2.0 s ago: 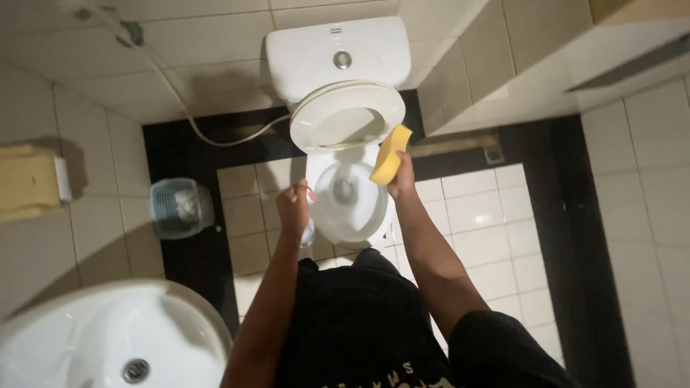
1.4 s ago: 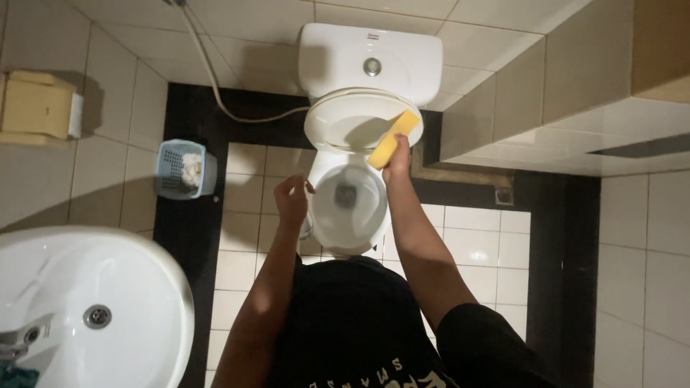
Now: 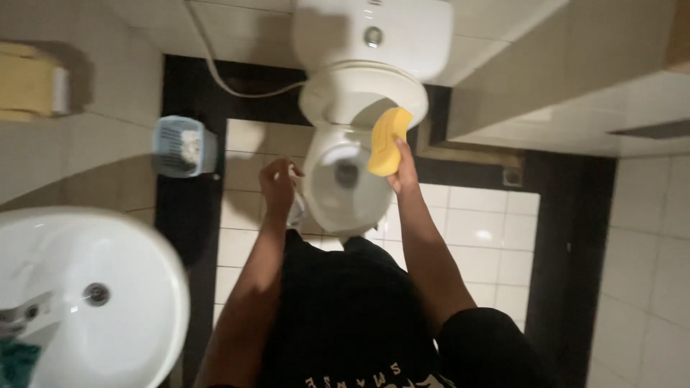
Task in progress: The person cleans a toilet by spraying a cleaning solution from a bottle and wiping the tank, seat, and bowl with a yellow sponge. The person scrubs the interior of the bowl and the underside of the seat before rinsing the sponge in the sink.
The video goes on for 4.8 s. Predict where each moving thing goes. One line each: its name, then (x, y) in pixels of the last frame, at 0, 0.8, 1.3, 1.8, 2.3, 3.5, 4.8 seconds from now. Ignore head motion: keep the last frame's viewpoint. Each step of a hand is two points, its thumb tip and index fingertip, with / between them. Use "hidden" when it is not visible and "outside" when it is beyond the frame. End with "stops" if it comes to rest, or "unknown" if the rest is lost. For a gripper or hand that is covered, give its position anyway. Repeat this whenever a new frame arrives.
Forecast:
yellow sponge: (388, 141) (410, 151) (403, 164) (381, 158) (327, 170) (404, 179) (339, 205)
clear spray bottle: (295, 207) (357, 224) (345, 222) (334, 209) (313, 210) hidden (334, 225)
left hand: (287, 160)/(297, 176) (342, 195)/(358, 206) (326, 196)/(342, 205) (318, 189)/(332, 196) (293, 190)/(309, 195) (341, 186)/(345, 196) (315, 208)/(326, 208)
right hand: (399, 139)/(392, 137) (421, 154)/(414, 151) (411, 164)/(410, 167) (384, 157)/(388, 161) (332, 174)/(337, 169) (403, 192)/(410, 182) (346, 221)/(338, 202)

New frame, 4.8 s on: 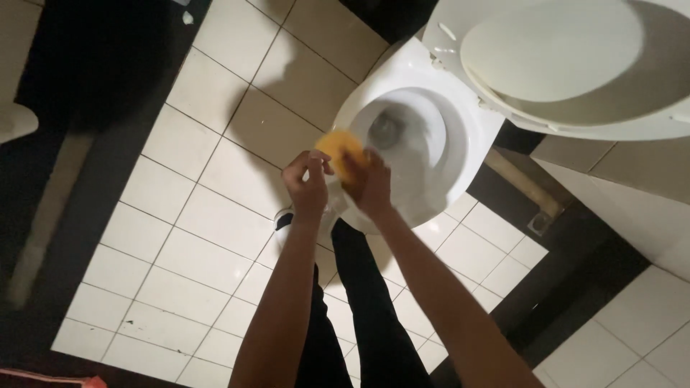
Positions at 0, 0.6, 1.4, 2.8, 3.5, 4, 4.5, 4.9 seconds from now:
yellow sponge: (341, 152) (402, 199) (359, 191) (437, 141) (355, 191) (388, 181) (366, 170) (399, 118)
clear spray bottle: (329, 200) (321, 204) (309, 209) (302, 217) (307, 221) (300, 222) (296, 217) (295, 218)
left hand: (313, 154)/(330, 165) (350, 176)/(357, 193) (358, 164)/(354, 177) (346, 171)/(346, 179) (354, 175)/(356, 184) (346, 177)/(349, 186) stops
right hand: (337, 178)/(343, 147) (411, 216)/(408, 202) (352, 201)/(364, 187) (423, 146)/(429, 138) (356, 204)/(357, 181) (379, 195)/(385, 194) (366, 178)/(370, 161) (406, 124)/(395, 109)

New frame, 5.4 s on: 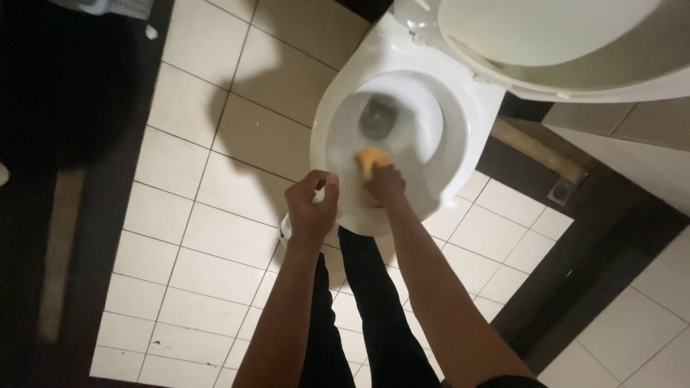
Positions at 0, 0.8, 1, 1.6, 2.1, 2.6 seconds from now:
yellow sponge: (373, 169) (369, 138) (317, 151) outside outside hidden
clear spray bottle: (288, 225) (230, 285) (219, 304) outside outside outside
left hand: (330, 174)/(337, 186) (251, 226)/(259, 254) (227, 255)/(245, 280) outside outside outside
right hand: (368, 182)/(375, 163) (366, 150)/(370, 149) (334, 186)/(340, 180) outside outside outside

